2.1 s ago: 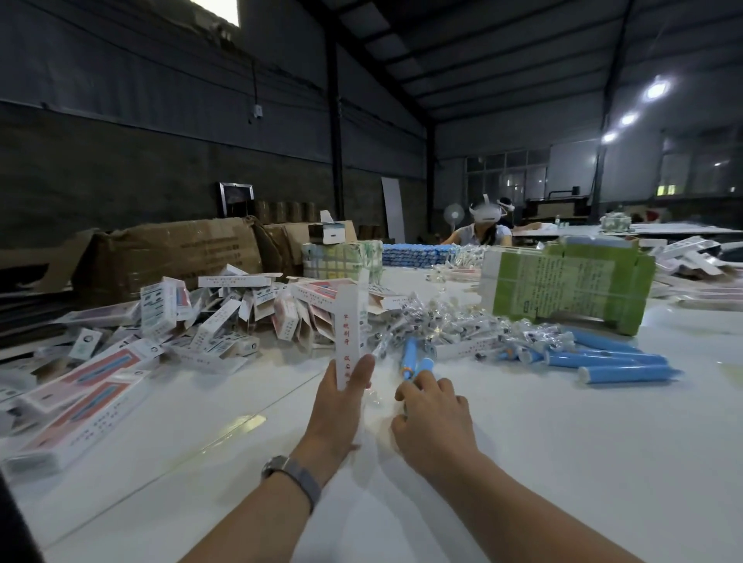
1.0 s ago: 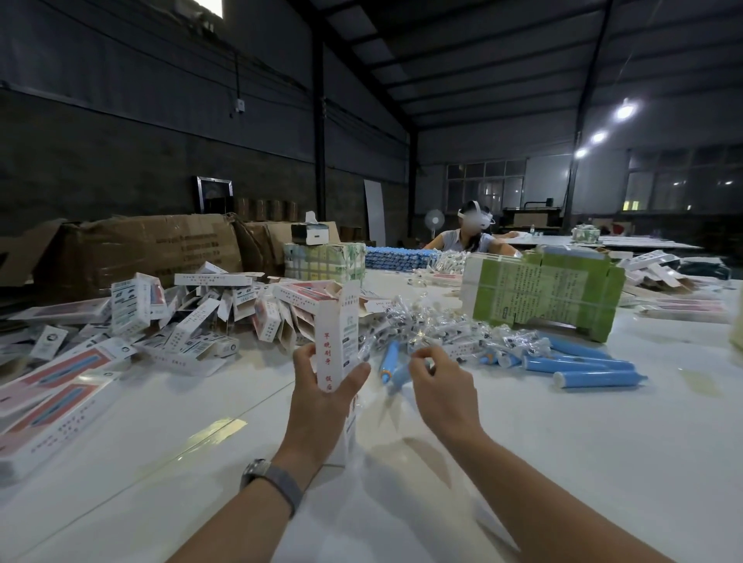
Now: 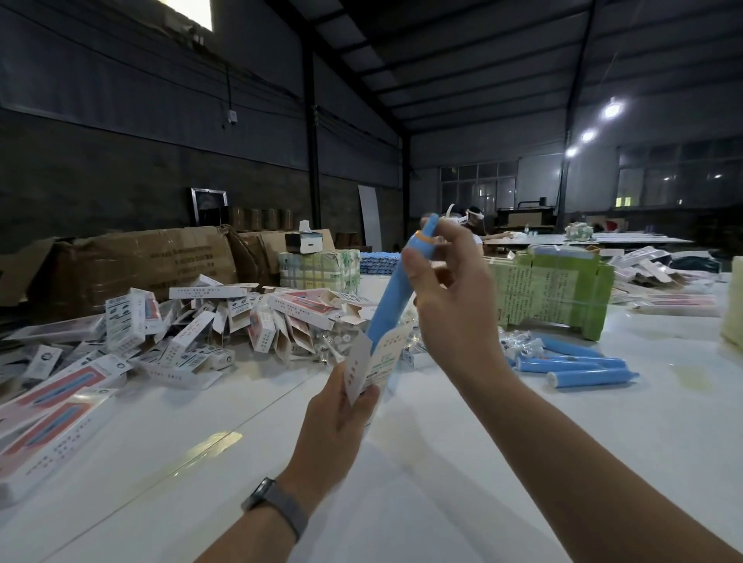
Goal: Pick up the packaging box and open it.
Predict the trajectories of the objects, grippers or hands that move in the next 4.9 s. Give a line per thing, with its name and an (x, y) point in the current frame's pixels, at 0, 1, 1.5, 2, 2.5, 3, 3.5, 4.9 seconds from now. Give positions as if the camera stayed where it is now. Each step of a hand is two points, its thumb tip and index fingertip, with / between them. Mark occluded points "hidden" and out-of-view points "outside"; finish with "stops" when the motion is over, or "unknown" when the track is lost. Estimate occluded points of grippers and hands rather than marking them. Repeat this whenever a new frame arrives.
white and pink toothbrush box: (367, 377) (364, 382) (287, 368) (308, 368) (343, 376) (346, 379) (346, 381) (344, 399)
wrapped toothbrush head: hidden hidden hidden (359, 370) (370, 292) hidden hidden hidden
left hand: (373, 387)/(368, 368) (362, 379)/(367, 345) (311, 361)/(269, 356) (324, 360)/(303, 353) (344, 375)/(336, 380) (348, 372)/(341, 377) (353, 374)/(344, 369) (327, 350)/(337, 326)
right hand: (409, 245)/(419, 225) (371, 342)/(401, 273) (366, 432)/(349, 398) (373, 376)/(362, 358) (380, 260)/(389, 244) (359, 316)/(363, 314) (352, 328)/(346, 332) (357, 339)/(349, 335)

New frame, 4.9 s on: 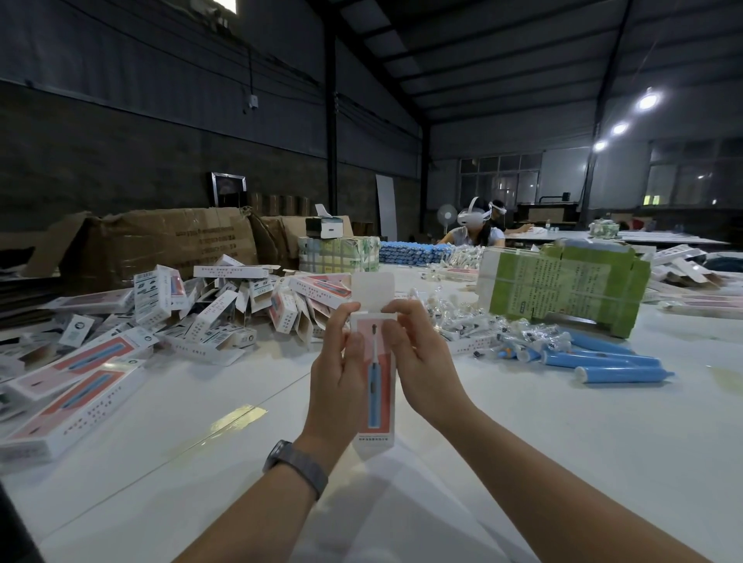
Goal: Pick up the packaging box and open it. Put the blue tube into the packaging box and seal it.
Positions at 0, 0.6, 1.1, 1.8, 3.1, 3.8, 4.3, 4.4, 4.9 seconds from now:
left hand: (358, 329)/(370, 304) (356, 324)/(349, 301) (354, 330)/(364, 309) (359, 328)/(354, 300) (363, 333)/(372, 312) (326, 315)/(352, 300) unknown
right hand: (389, 319)/(380, 315) (383, 317)/(387, 292) (372, 311)/(377, 319) (370, 316)/(361, 313) (390, 301)/(375, 295) (348, 349)/(383, 279) unknown

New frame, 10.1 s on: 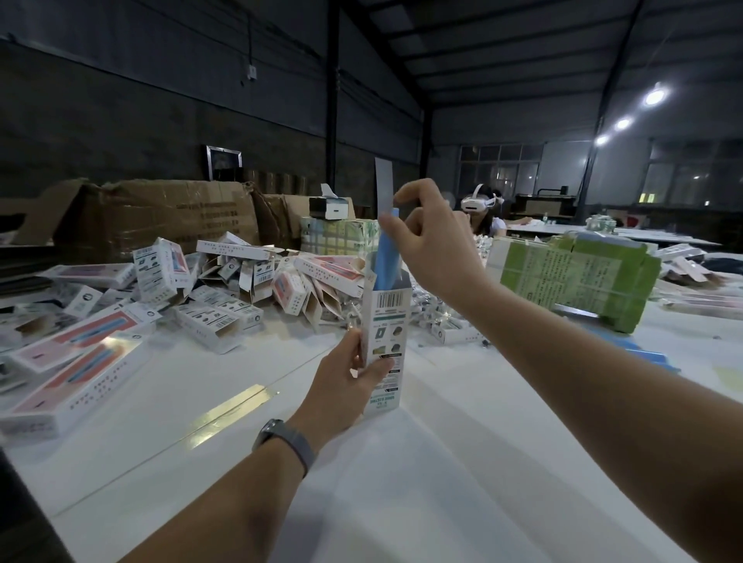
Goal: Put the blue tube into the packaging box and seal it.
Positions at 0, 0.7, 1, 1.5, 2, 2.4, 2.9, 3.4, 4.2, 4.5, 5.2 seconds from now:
white and pink toothbrush box: (385, 346) (341, 317) (344, 316) (360, 322) (366, 326) (379, 346) (376, 359) stops
wrapped toothbrush head: hidden (388, 338) (370, 342) (383, 254) hidden hidden hidden hidden hidden hidden hidden
left hand: (388, 359)/(384, 344) (351, 333)/(334, 323) (351, 336)/(334, 326) (365, 345)/(352, 336) (370, 350)/(359, 342) (368, 324)/(377, 314) (359, 310)/(370, 285) (354, 310)/(371, 290) (369, 316)/(369, 287) (367, 319)/(364, 288) (363, 318)/(367, 294)
right hand: (380, 213)/(393, 215) (405, 344)/(377, 325) (382, 339)/(377, 344) (396, 238)/(386, 241) (368, 275)/(370, 281) (376, 287)/(391, 259) (376, 298)/(385, 288) (363, 296)/(387, 258) (370, 300)/(365, 295) (367, 296)/(367, 299) (370, 289)/(368, 298)

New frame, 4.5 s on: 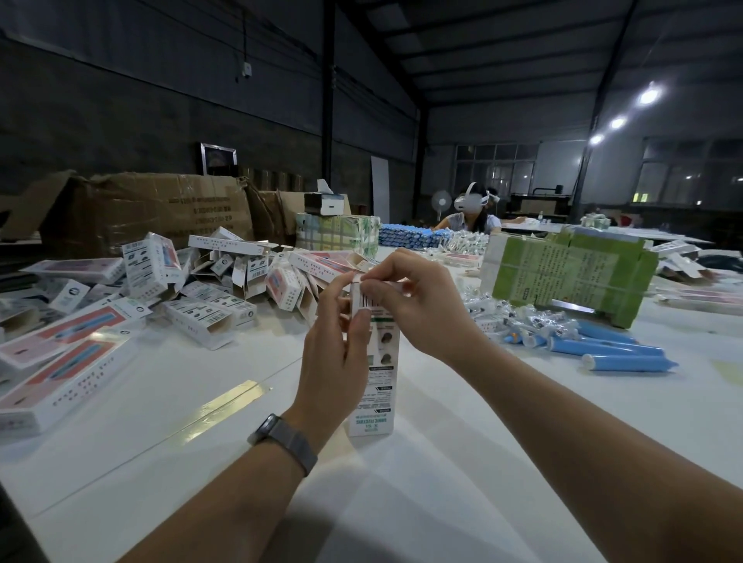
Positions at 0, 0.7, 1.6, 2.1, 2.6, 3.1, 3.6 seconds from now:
white and pink toothbrush box: (375, 360) (372, 355) (372, 359) (374, 358) (390, 355) hidden hidden
left hand: (363, 309)/(361, 277) (360, 308)/(363, 282) (364, 303)/(370, 283) (363, 305)/(372, 293) (367, 317)/(383, 276) unknown
right hand: (363, 285)/(364, 287) (366, 277)/(365, 287) (387, 287)/(365, 275) (389, 292)/(371, 275) (370, 336)/(418, 264) unknown

